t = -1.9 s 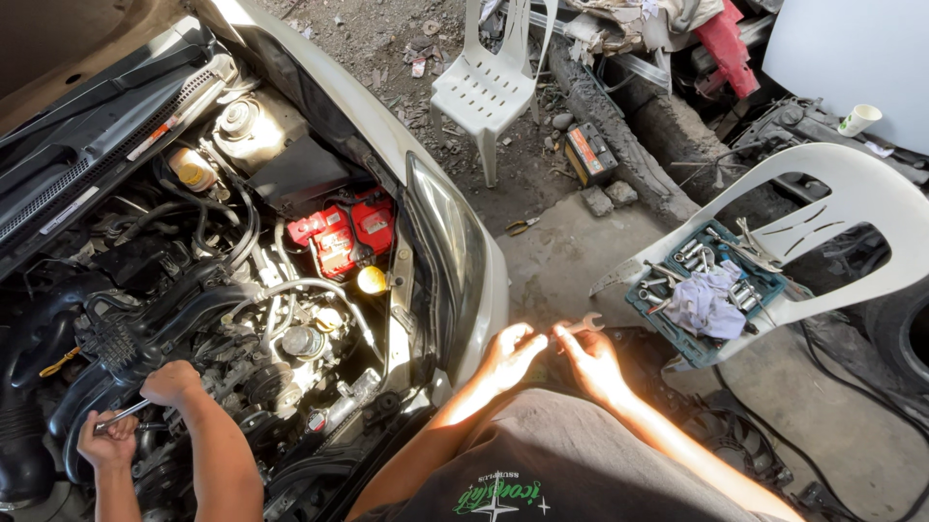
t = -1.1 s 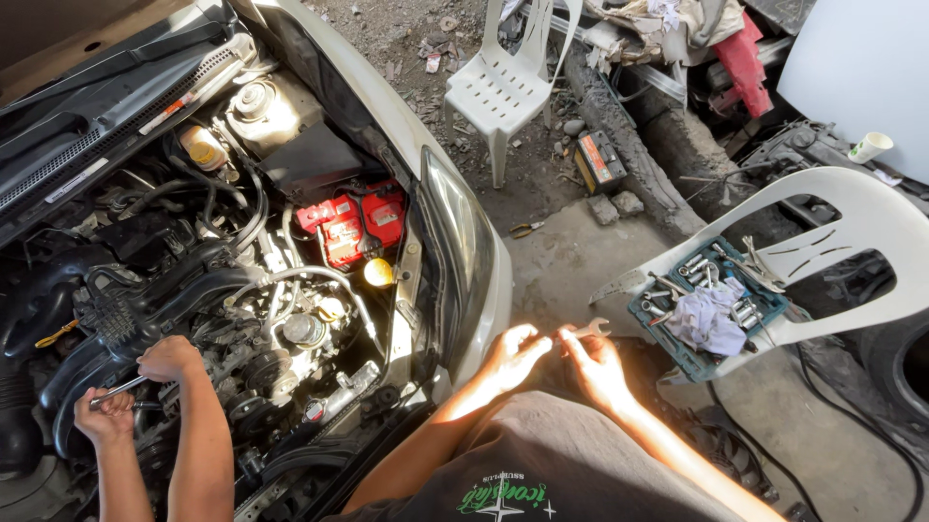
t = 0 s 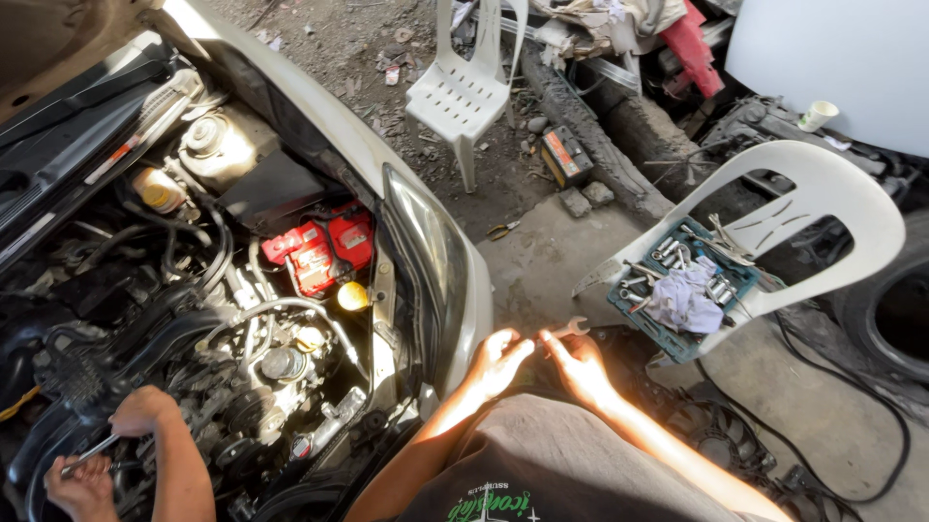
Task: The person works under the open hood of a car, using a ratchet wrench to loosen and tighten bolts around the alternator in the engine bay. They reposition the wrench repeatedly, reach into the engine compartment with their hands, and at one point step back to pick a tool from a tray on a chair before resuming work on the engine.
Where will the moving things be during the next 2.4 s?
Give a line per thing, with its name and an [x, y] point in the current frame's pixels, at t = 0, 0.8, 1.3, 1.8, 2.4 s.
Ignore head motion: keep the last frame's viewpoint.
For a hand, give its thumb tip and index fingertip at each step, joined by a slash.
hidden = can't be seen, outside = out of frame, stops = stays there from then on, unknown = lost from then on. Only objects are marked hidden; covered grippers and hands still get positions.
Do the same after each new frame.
silver open-end wrench: [560, 332] [562, 327] [548, 326] [540, 323] [575, 354]
left hand: [528, 345]/[523, 347] [535, 338]/[528, 346] [532, 338]/[526, 348] [528, 335]/[521, 345] [563, 369]/[551, 377]
right hand: [545, 339]/[539, 345] [551, 331]/[543, 341] [547, 340]/[544, 346] [547, 348]/[545, 351] [617, 411]/[621, 411]

